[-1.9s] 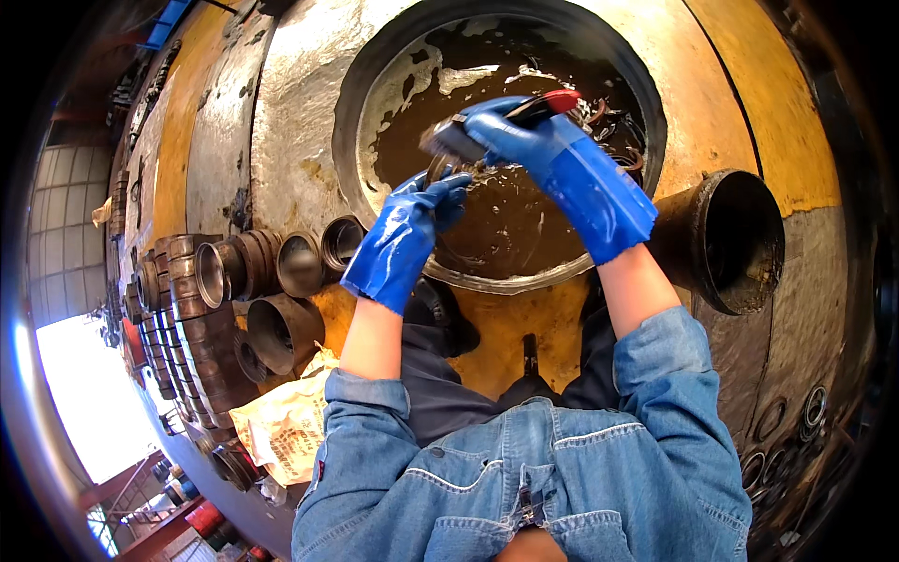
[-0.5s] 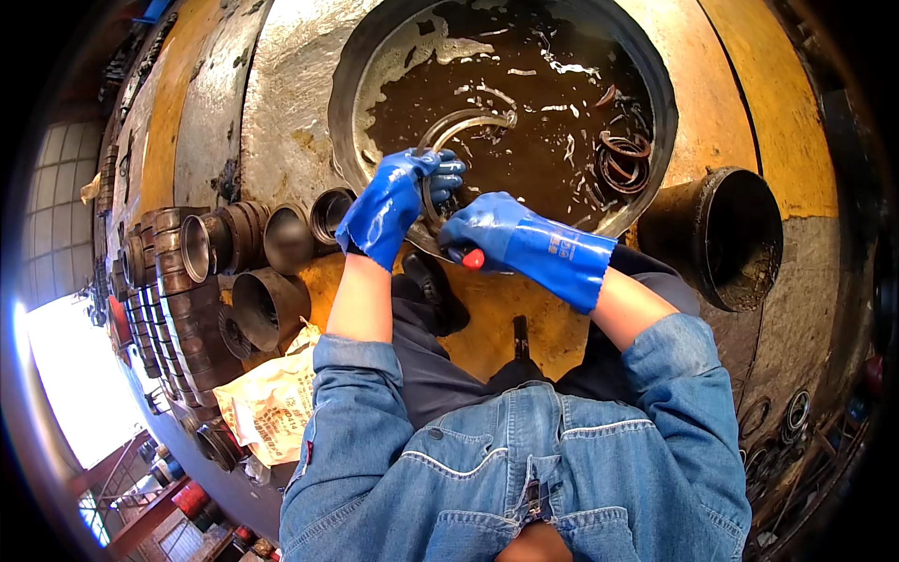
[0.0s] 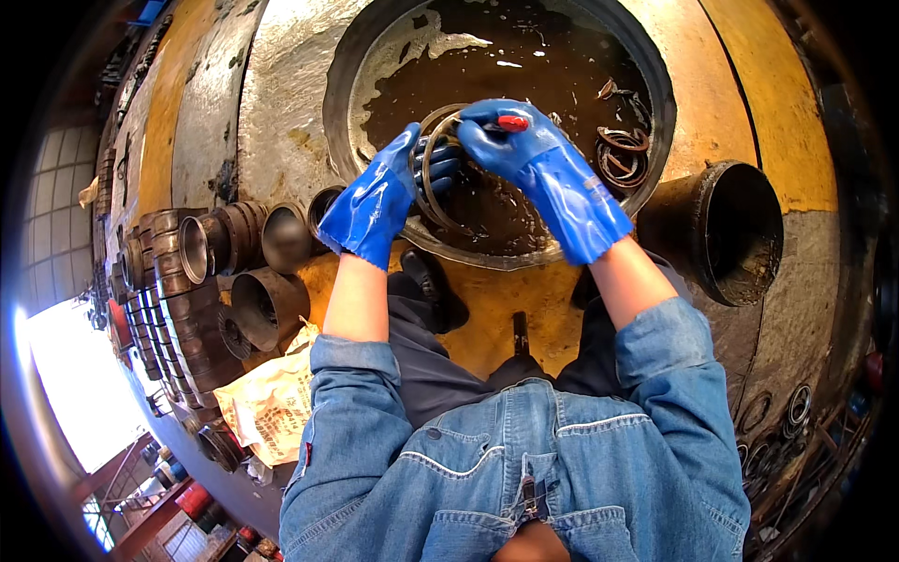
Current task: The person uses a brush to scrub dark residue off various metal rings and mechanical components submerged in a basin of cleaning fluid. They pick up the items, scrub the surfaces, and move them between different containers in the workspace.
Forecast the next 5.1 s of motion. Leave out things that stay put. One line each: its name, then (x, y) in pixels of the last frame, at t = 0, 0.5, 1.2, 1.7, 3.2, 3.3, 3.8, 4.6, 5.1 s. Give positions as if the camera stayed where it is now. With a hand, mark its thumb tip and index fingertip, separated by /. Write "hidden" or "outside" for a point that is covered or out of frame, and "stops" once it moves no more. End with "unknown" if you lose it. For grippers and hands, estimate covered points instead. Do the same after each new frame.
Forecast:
brush with red-tipped black handle: (499, 126) (466, 242) (531, 164) (578, 110) (545, 108) (549, 100) (587, 96) (506, 85) (546, 104)
pair of large thin metal rings: (457, 166) (458, 160) (472, 165) (490, 127) (462, 169) (466, 163) (468, 159) (441, 160) (457, 156)
left hand: (411, 128)/(440, 134) (433, 158)/(446, 151) (445, 136)/(457, 138) (466, 141)/(482, 137) (428, 143)/(442, 141) (442, 141)/(461, 140) (418, 123)/(451, 128) (410, 144)/(416, 137) (429, 142)/(436, 139)
right hand: (470, 132)/(465, 127) (458, 231)/(436, 224) (537, 179)/(542, 179) (565, 114)/(571, 118) (526, 112)/(529, 125) (531, 106)/(535, 120) (572, 87)/(573, 107) (483, 86)/(474, 96) (526, 106)/(530, 119)

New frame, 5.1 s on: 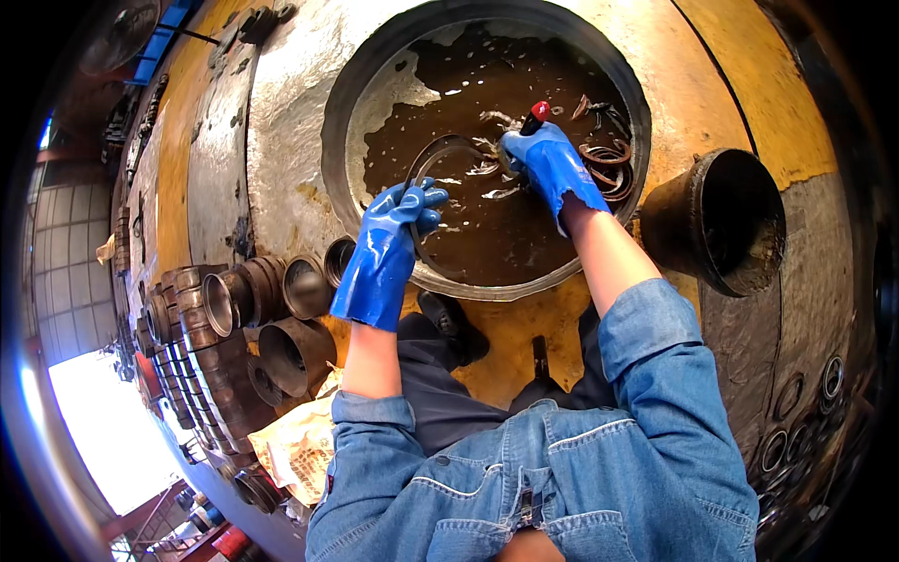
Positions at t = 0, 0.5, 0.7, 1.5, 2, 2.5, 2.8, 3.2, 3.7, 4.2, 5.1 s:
brush with red-tipped black handle: (527, 132) (569, 115) (549, 123) (499, 129) (518, 137) (564, 113) (552, 120) (482, 123) (527, 137) (484, 132) (468, 176)
pair of large thin metal rings: (449, 197) (454, 155) (459, 200) (436, 205) (450, 202) (454, 133) (447, 189) (429, 186) (424, 164) (412, 169) (429, 144)
left hand: (420, 188)/(429, 183) (455, 181)/(464, 167) (409, 170)/(435, 171) (408, 191)/(410, 186) (418, 193)/(421, 185) (444, 173)/(447, 159) (396, 163)/(422, 163) (401, 179)/(405, 174) (357, 176)/(386, 157) (355, 174)/(379, 153) (383, 159)/(415, 145)
right hand: (507, 137)/(514, 149) (556, 116)/(561, 130) (538, 125)/(542, 135) (481, 127)/(479, 146) (503, 140)/(506, 153) (557, 127)/(557, 125) (534, 120)/(540, 137) (457, 128)/(455, 137) (520, 138)/(506, 125) (474, 140)/(474, 130) (443, 177)/(449, 192)

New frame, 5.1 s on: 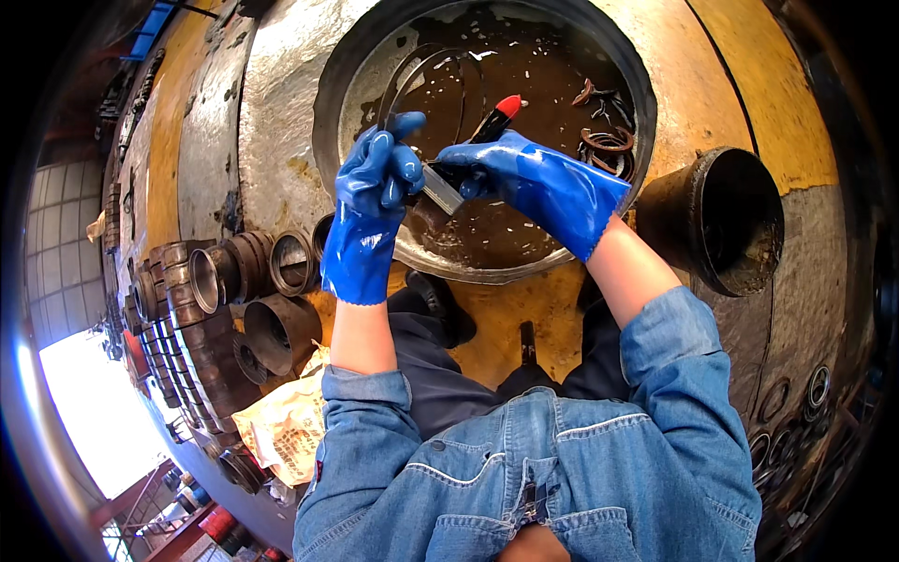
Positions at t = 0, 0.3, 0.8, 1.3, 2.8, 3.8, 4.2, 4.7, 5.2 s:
brush with red-tipped black handle: (466, 155) (475, 151) (493, 145) (497, 143) (564, 195) (600, 241) (606, 247) (604, 247) (557, 245)
pair of large thin metal rings: (428, 119) (438, 132) (406, 125) (423, 142) (258, 266) (284, 271) (288, 267) stops
left hand: (380, 133)/(413, 120) (384, 136)/(413, 126) (343, 148)/(379, 127) (373, 148)/(409, 135) (226, 248)/(241, 230) (264, 261)/(266, 263) (276, 261)/(276, 263) (317, 272)/(316, 275) (282, 258)/(293, 257)
right hand: (441, 154)/(446, 170) (479, 160)/(481, 152) (459, 149)/(453, 151) (475, 134)/(479, 130) (526, 213)/(526, 198) (552, 245)/(549, 223) (559, 246)/(555, 224) (557, 247)/(552, 225) (517, 242)/(514, 224)

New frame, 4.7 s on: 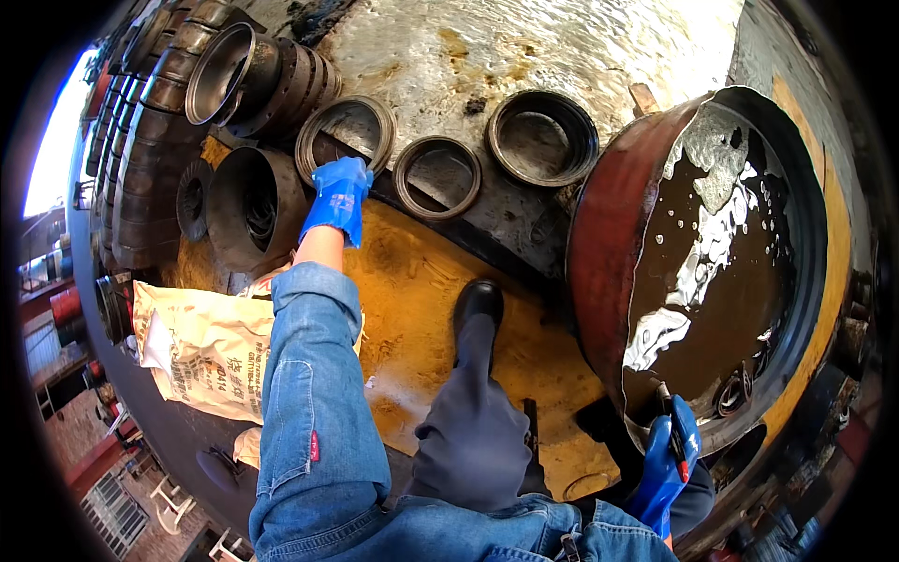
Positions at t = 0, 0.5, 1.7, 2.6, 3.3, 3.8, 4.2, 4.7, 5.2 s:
brush with red-tipped black handle: (671, 427) (657, 408) (712, 430) stops
bunch of greasy dark metal rings: hidden hidden hidden (667, 408) (679, 422) (752, 470) (791, 410) (721, 336) (761, 374)
left hand: (365, 173)/(357, 173) (370, 141)/(375, 147) (630, 362)/(626, 339) (623, 382)/(615, 356) (620, 377)/(607, 364) (646, 377)/(638, 345) (729, 342)/(718, 333) (758, 334)/(743, 324) (810, 344)/(804, 334)
right hand: (667, 422)/(677, 403) (659, 405)/(667, 388) (740, 442)/(736, 426) (673, 412)/(674, 406) (678, 433)/(679, 422) (761, 475)/(755, 468) (799, 430)/(796, 409) (706, 359)/(699, 342) (726, 392)/(737, 340)

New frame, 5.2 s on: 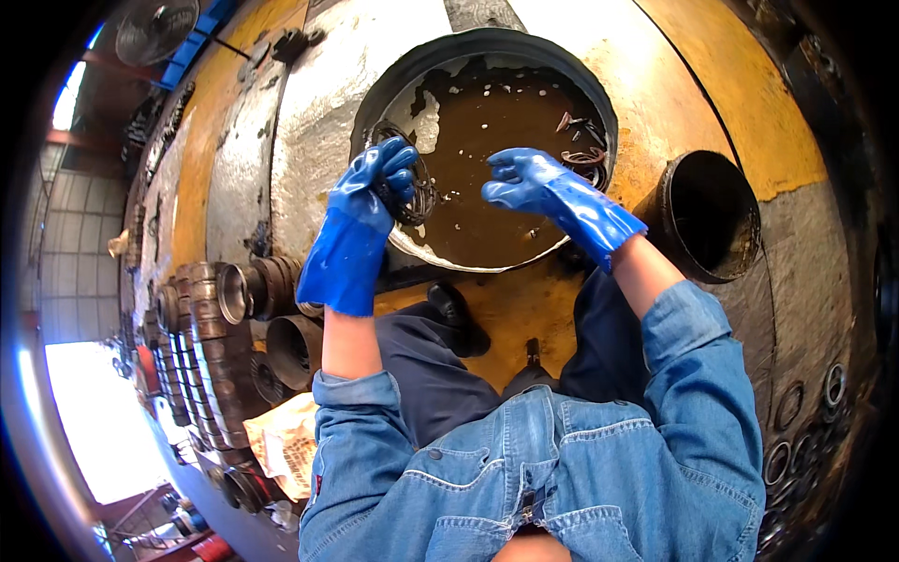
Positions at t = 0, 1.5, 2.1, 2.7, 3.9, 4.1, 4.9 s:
bunch of greasy dark metal rings: (402, 178) (416, 200) (432, 210) (423, 218) (407, 200) (404, 195) (419, 186)
single thin metal ring: hidden (685, 245) (685, 245) (690, 246) (445, 185) hidden hidden
left hand: (367, 154)/(396, 142) (415, 189)/(416, 190) (424, 204)/(422, 209) (403, 208)/(413, 205) (399, 185)/(412, 174) (394, 176)/(407, 165) (404, 177)/(412, 171)
right hand: (485, 192)/(492, 164) (794, 344)/(788, 353) (690, 220)/(688, 218) (707, 249)/(702, 245) (478, 173)/(481, 178) (498, 174)/(509, 177) (589, 222)/(587, 209)

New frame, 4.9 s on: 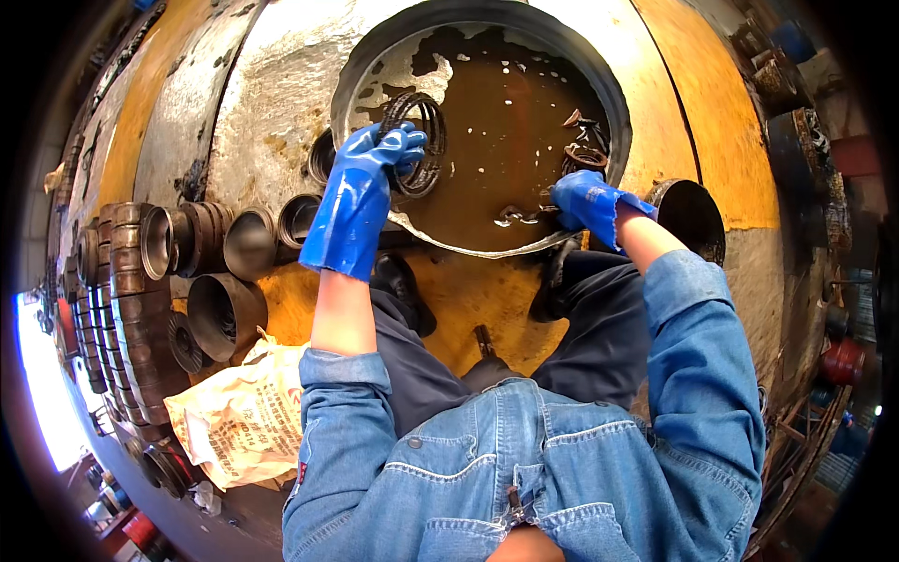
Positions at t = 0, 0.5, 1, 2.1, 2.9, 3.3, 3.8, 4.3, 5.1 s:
brush with red-tipped black handle: (553, 208) (544, 149) (501, 150) (501, 122) (492, 131) (488, 123) (486, 216) (512, 147) (509, 132)
bunch of greasy dark metal rings: (413, 145) (459, 164) (458, 184) (454, 183) (446, 186) (441, 191) (432, 190) (443, 193) (426, 191)
left hand: (401, 130)/(407, 126) (443, 141)/(452, 139) (450, 186)/(462, 174) (451, 182)/(457, 163) (447, 182)/(454, 163) (410, 140)/(438, 157) (402, 140)/(438, 151) (407, 140)/(443, 162) (414, 141)/(434, 166)
right hand: (568, 218)/(566, 205) (559, 137)/(561, 140) (497, 128)/(491, 128) (483, 123)/(486, 137) (484, 125)/(483, 142) (474, 125)/(476, 142) (467, 220)/(458, 216) (493, 152)/(497, 164) (488, 134)/(485, 141)

